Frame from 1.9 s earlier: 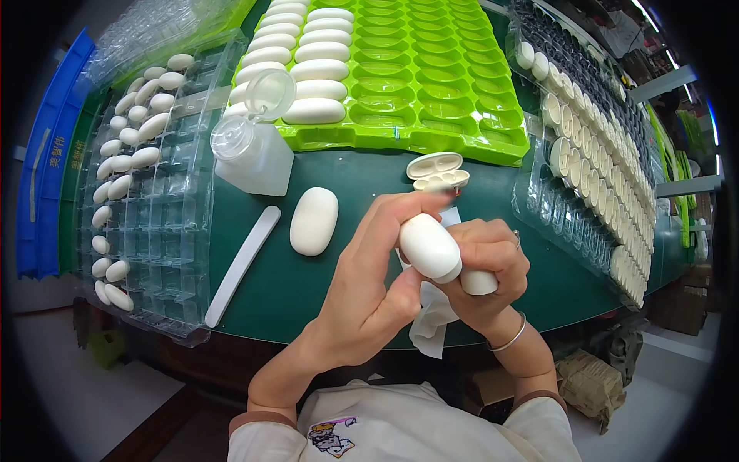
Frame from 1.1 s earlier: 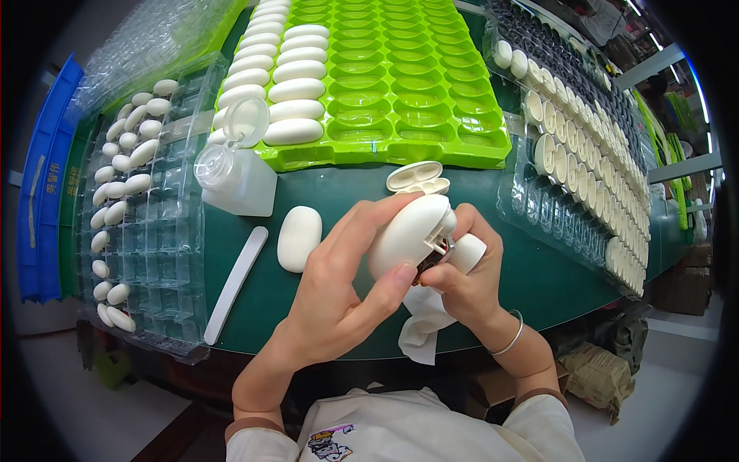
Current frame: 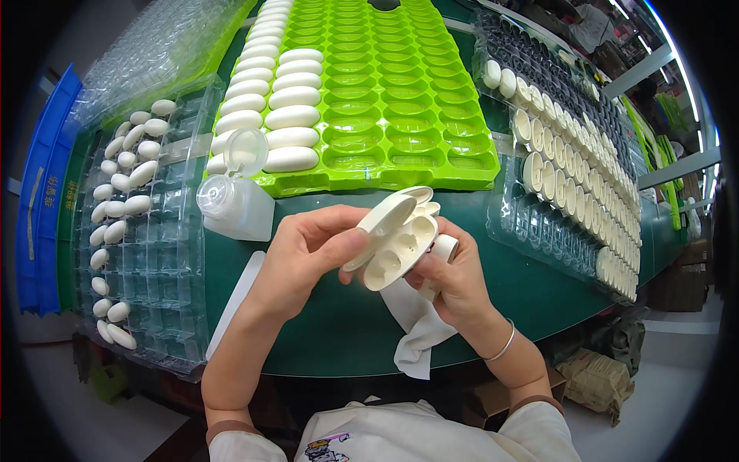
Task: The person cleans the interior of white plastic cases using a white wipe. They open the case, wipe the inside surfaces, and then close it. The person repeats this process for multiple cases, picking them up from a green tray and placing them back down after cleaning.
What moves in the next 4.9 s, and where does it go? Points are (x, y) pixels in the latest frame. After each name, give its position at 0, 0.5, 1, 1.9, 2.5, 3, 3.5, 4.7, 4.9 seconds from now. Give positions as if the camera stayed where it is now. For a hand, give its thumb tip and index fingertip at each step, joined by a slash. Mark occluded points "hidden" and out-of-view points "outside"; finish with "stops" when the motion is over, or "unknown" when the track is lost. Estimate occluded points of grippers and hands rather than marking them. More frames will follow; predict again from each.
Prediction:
white hinged earbud case: (396, 244) (405, 245) (420, 226) (416, 222) (408, 222) (400, 229) (397, 232) (393, 242) (411, 246)
white cloth wipe: (417, 328) (417, 328) (420, 329) (339, 209) (268, 260) (232, 202) (219, 186) (332, 209) (363, 189)
left hand: (364, 235)/(385, 224) (339, 221)/(377, 206) (407, 300)/(409, 280) (327, 223)/(320, 205) (224, 223)/(244, 215) (220, 221)/(213, 212) (188, 189)/(187, 179) (332, 212)/(335, 206) (389, 254)/(390, 233)
right hand: (409, 259)/(406, 238) (420, 252)/(404, 233) (436, 249)/(427, 219) (421, 251)/(437, 233) (419, 244)/(433, 236) (412, 254)/(422, 237) (419, 245)/(421, 229) (417, 244)/(412, 239) (419, 248)/(416, 239)

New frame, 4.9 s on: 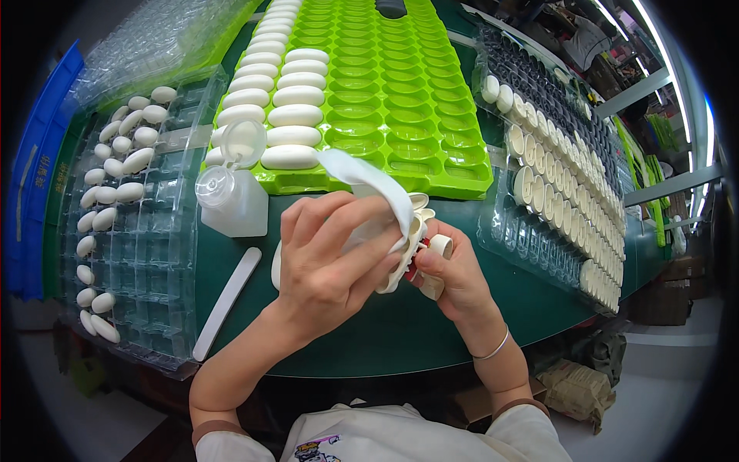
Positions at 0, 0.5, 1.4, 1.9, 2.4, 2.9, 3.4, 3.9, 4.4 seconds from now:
white hinged earbud case: (410, 249) (414, 256) (408, 241) (422, 244) (412, 252) (429, 242) (428, 245) (425, 233) (415, 230)
white cloth wipe: (374, 191) (381, 201) (320, 212) (368, 221) (305, 239) (352, 226) (362, 274) (388, 268) (378, 300)
left hand: (389, 256)/(392, 236) (391, 270)/(380, 257) (267, 181)/(325, 163) (395, 268)/(394, 258) (247, 224)/(299, 231) (382, 277)/(369, 277) (360, 292)/(351, 284) (374, 263)/(375, 255) (375, 255)/(361, 258)
right hand: (418, 251)/(414, 244) (426, 247)/(419, 244) (423, 250)/(425, 238) (412, 268)/(420, 249) (425, 267)/(429, 245) (435, 270)/(448, 248) (435, 268)/(448, 247) (427, 266)/(444, 250) (425, 255)/(439, 246)

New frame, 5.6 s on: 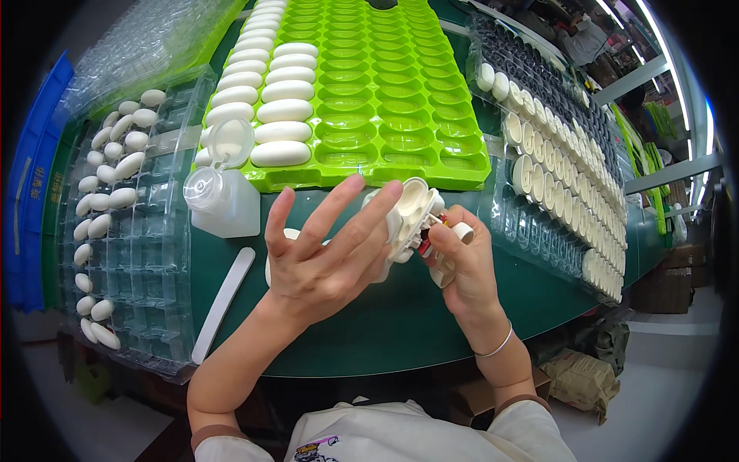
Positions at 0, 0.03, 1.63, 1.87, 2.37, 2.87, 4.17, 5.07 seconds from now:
white hinged earbud case: (416, 219) (416, 220) (398, 229) (395, 224) (389, 231) (397, 254) (407, 292) (403, 295)
white cloth wipe: (387, 231) (387, 231) (347, 289) stops
left hand: (378, 236)/(374, 233) (377, 235)/(374, 232) (379, 242)/(380, 197) (368, 219)/(383, 199) (374, 231)/(375, 204) (376, 264)/(378, 232) (385, 297)/(391, 288) (384, 308)/(390, 300)
right hand: (428, 228)/(436, 230) (426, 229)/(435, 230) (409, 237)/(407, 214) (455, 207)/(409, 182) (414, 247)/(406, 176) (398, 263)/(415, 233) (413, 307)/(426, 302) (411, 312)/(423, 319)

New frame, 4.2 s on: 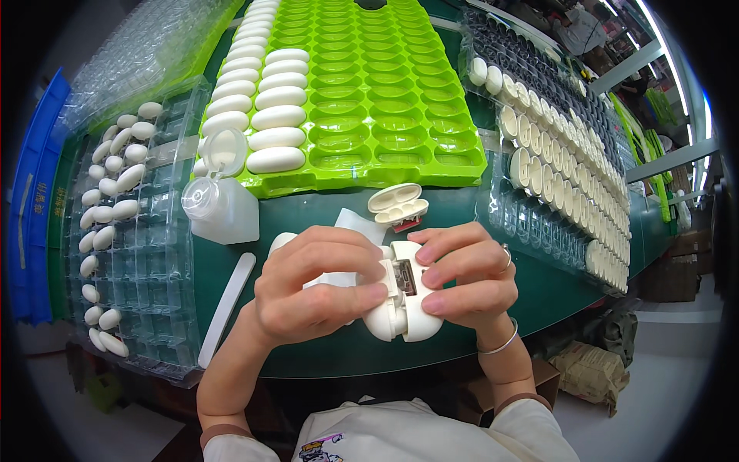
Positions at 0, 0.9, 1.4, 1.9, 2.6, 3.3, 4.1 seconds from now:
white hinged earbud case: (402, 291) (399, 293) (398, 301) (393, 300) (375, 241) (389, 224) (406, 267)
left hand: (382, 296)/(385, 288) (379, 307)/(385, 299) (379, 309)/(385, 305) (383, 305)/(380, 264) (379, 271)/(367, 206) (384, 264)/(360, 213) (408, 290)/(378, 274)
right hand: (410, 305)/(420, 301) (408, 311)/(418, 317) (408, 321)/(418, 324) (399, 315)/(414, 279) (405, 288)/(403, 226) (406, 238)/(395, 206) (437, 217)/(408, 258)

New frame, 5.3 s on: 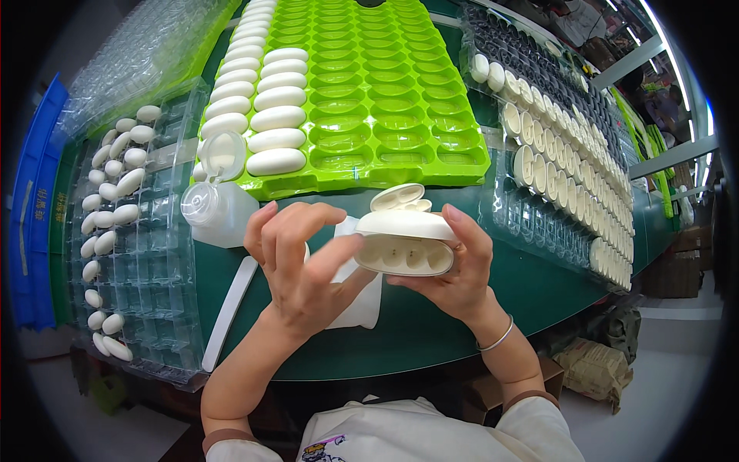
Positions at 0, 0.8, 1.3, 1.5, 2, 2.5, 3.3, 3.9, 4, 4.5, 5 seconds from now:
white hinged earbud case: (405, 244) (422, 228) (420, 209) (415, 209) (414, 209) (397, 232) (401, 239) (409, 237) (408, 237) (398, 241) (402, 236)
white cloth wipe: (356, 286) (356, 286) (356, 286) (357, 282) (360, 302) (362, 237) (353, 213) (344, 237) (345, 234) (332, 225) (347, 235)
left hand: (376, 256)/(361, 239) (366, 258)/(349, 250) (347, 314)/(350, 289) (344, 307)/(347, 290) (347, 309)/(356, 297) (368, 235)/(369, 221) (356, 235)/(356, 223) (332, 225)/(328, 220) (336, 227)/(333, 222) (376, 245)/(373, 235) (328, 220)/(325, 216)
right hand: (388, 278)/(437, 211) (397, 263)/(452, 203) (400, 241)/(447, 181) (396, 240)/(442, 178) (393, 240)/(435, 179) (382, 254)/(412, 205) (385, 260)/(422, 222) (386, 262)/(440, 212) (385, 264)/(437, 212) (383, 261)/(411, 218) (382, 264)/(425, 215)

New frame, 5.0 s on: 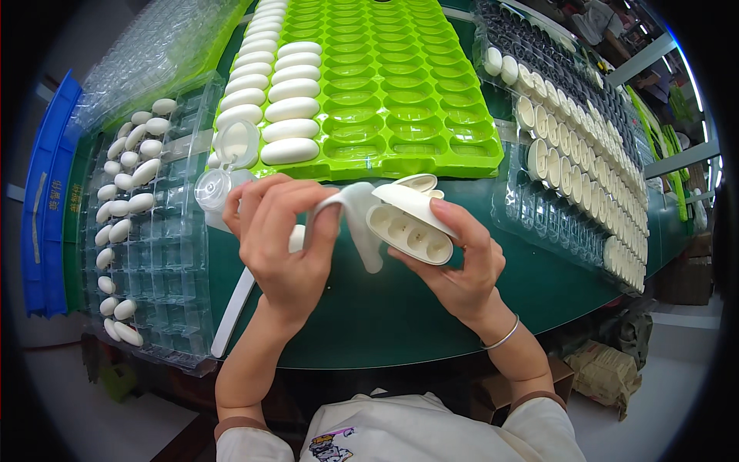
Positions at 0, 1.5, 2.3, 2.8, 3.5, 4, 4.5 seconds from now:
white hinged earbud case: (412, 224) (417, 243) (358, 221) (366, 227) (368, 228) (385, 252) (392, 259)
white cloth wipe: (356, 219) (398, 303) stops
left hand: (339, 207)/(336, 202) (353, 251)/(365, 185) (324, 183)/(395, 190) (329, 186)/(405, 224) (337, 192)/(403, 191) (360, 211)/(417, 227) (371, 219)/(418, 224)
right hand: (393, 253)/(435, 203) (397, 285)/(458, 202) (435, 210)/(397, 194) (429, 211)/(397, 193) (423, 214)/(395, 192) (423, 242)/(389, 211) (420, 252)/(400, 224)

